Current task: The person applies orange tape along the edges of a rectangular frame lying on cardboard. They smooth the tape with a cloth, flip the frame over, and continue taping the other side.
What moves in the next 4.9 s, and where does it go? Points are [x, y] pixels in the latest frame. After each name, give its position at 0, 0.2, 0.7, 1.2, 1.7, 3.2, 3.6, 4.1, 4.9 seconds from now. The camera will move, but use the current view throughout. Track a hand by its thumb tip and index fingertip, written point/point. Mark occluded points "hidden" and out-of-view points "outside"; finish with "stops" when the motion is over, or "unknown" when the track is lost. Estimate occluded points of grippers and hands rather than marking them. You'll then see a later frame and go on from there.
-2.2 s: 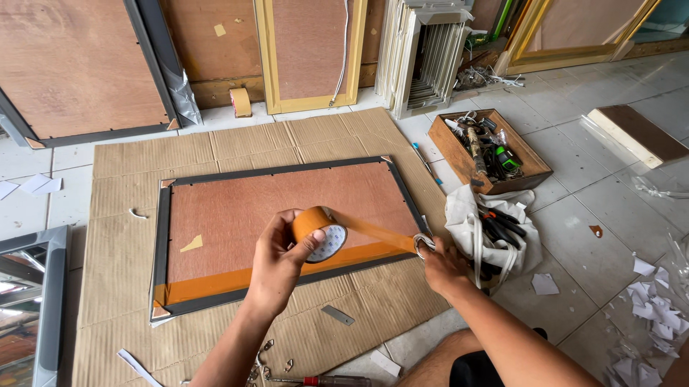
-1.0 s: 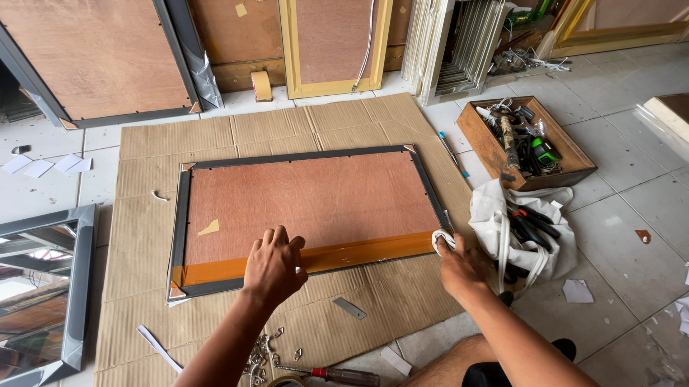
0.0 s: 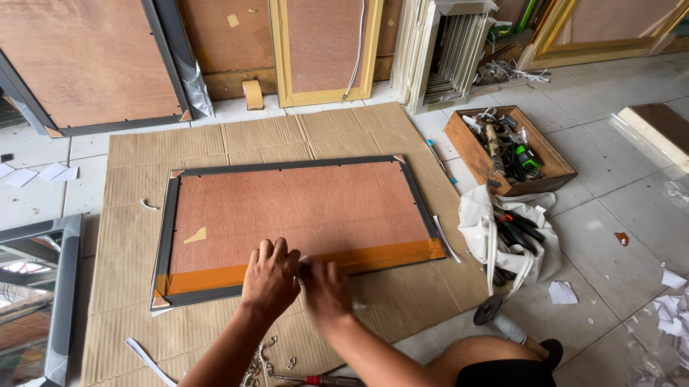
orange tape roll: [289, 269] [281, 269] [281, 269] [320, 260] [140, 301] [136, 307] [117, 319] [139, 319] [145, 317]
small white cloth: [307, 267] [325, 265] [427, 245] [348, 256] stops
left hand: [290, 278]/[291, 264] [307, 285]/[284, 226] [250, 272]/[256, 250] [310, 279]/[305, 255] [136, 316]/[145, 277] [179, 295]/[174, 279] [167, 299]/[163, 286] [187, 300]/[178, 290] [177, 298]/[197, 275]
right hand: [316, 288]/[299, 267] [347, 303]/[322, 268] [426, 258]/[423, 244] [359, 280]/[347, 267] [356, 276]/[348, 261] stops

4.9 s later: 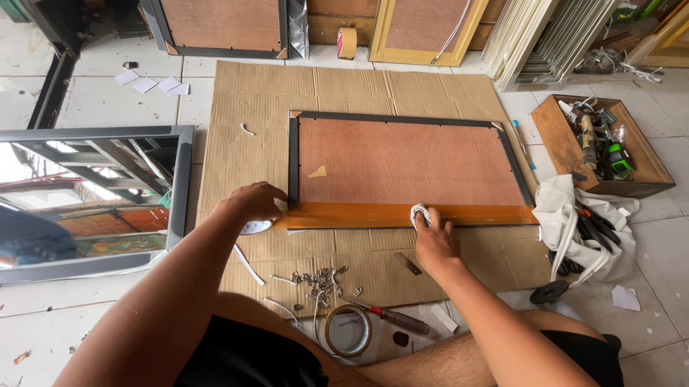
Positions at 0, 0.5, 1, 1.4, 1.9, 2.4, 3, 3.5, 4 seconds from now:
orange tape roll: [256, 221] [261, 221] [260, 224] [260, 224] [260, 224] [261, 224] [260, 224] [271, 228] [266, 227]
small white cloth: [420, 215] [412, 216] [334, 221] [456, 216] [306, 223] [448, 217] [347, 220] [364, 223] [319, 224]
left hand: [273, 215]/[288, 200] [275, 211]/[291, 199] [273, 214]/[290, 202] [273, 216]/[290, 201] [274, 215]/[290, 202] [277, 215]/[291, 201] [278, 215]/[290, 203] [290, 221]/[303, 208] [284, 231]/[303, 210]
right hand: [427, 237]/[419, 216] [417, 237]/[411, 215] [347, 238]/[334, 224] [458, 226]/[454, 215] [318, 237]/[306, 226] [442, 211]/[448, 214] [358, 238]/[348, 226] [375, 238]/[364, 235] [334, 240]/[317, 230]

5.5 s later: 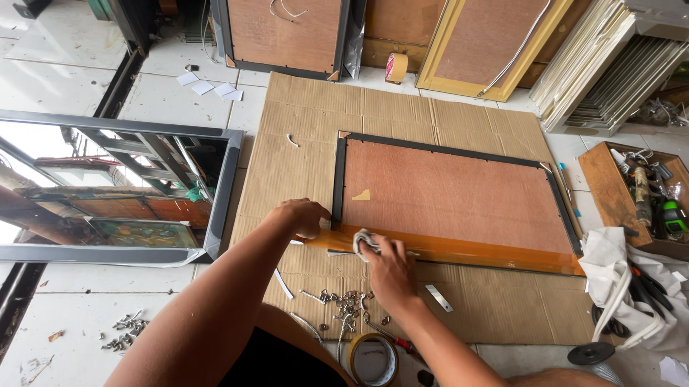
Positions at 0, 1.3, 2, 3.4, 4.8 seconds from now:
dark rectangular frame with plywood backing: [450, 202] [450, 202] [450, 202] [450, 202] [473, 207]
orange tape roll: [298, 236] [293, 225] [304, 237] [279, 228] [435, 297]
small white cloth: [365, 243] [427, 343] stops
flat metal blade: [439, 298] [435, 293] [363, 246] hidden [453, 310]
left hand: [310, 229]/[331, 218] [373, 244]/[384, 223] [331, 229]/[328, 213] [319, 227]/[323, 209] [377, 211]/[370, 192]
right hand: [378, 259]/[361, 250] [410, 313]/[417, 325] [358, 253]/[360, 263] [349, 280]/[353, 283] [464, 253]/[461, 240]

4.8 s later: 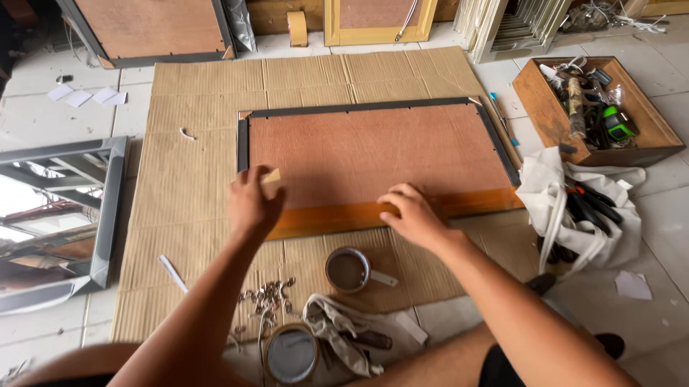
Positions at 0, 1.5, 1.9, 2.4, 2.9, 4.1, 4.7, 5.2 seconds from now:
dark rectangular frame with plywood backing: [371, 163] [325, 97] [340, 40] [534, 22] hidden [340, 159] [345, 165] [345, 165]
left hand: [281, 193]/[268, 173] [136, 50]/[97, 74] outside unknown
right hand: [384, 216]/[381, 202] [478, 139]/[490, 148] outside unknown

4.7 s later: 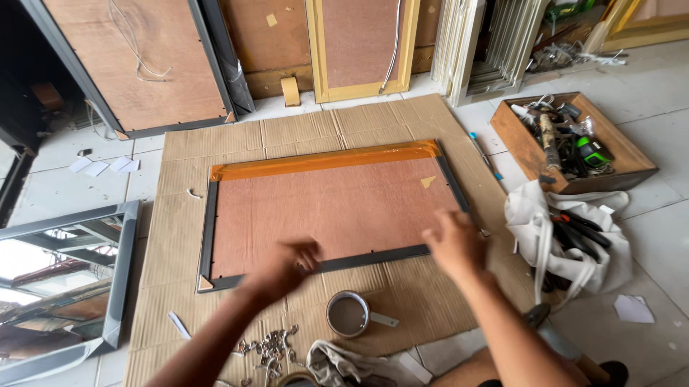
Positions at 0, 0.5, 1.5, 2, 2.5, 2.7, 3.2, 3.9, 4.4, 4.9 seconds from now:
orange tape roll: [348, 314] [338, 317] [329, 257] [338, 264] [329, 262] [325, 260] [310, 247] [330, 250] stops
left hand: [301, 272]/[316, 260] [337, 359]/[333, 333] [328, 279]/[326, 282] [334, 283]/[332, 287] [338, 286]/[336, 287] [344, 284]/[336, 282] [305, 254]/[307, 242] [339, 258]/[330, 237] stops
right hand: [428, 231]/[436, 213] [388, 331]/[377, 326] [366, 248]/[355, 237] [361, 267]/[359, 252] [369, 258]/[372, 247] [373, 263]/[369, 247] [421, 214]/[423, 217] [482, 229]/[484, 229] stops

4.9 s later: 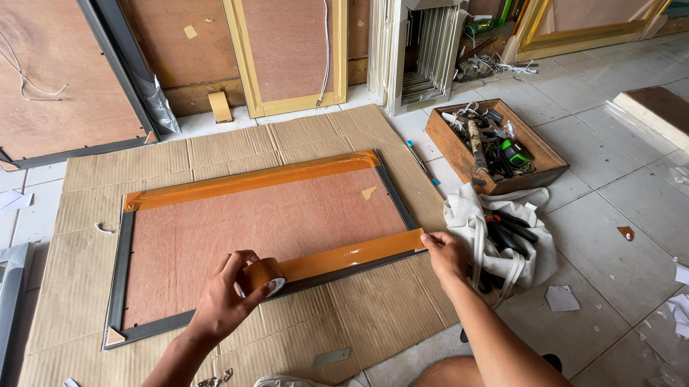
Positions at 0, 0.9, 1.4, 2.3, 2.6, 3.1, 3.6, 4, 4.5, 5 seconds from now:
small white cloth: [285, 382] [285, 382] [285, 382] [299, 385] [389, 296] [420, 243] [409, 241] [438, 276] [424, 287] [418, 284]
left hand: [271, 287]/[257, 264] [271, 287]/[260, 266] [276, 286]/[268, 264] [273, 287]/[262, 260] [274, 286]/[261, 260] [278, 290]/[268, 264] [280, 291]/[273, 265] [275, 287]/[263, 261] [262, 255]/[251, 243] [265, 263]/[255, 249]
right hand: [423, 235]/[425, 238] [424, 243]/[425, 238] [391, 238]/[399, 231] [292, 362]/[312, 355] [364, 252]/[365, 264] [421, 249]/[418, 230] [412, 265]/[408, 240] [425, 253]/[439, 253] [423, 247]/[429, 251] [421, 228]/[446, 234]

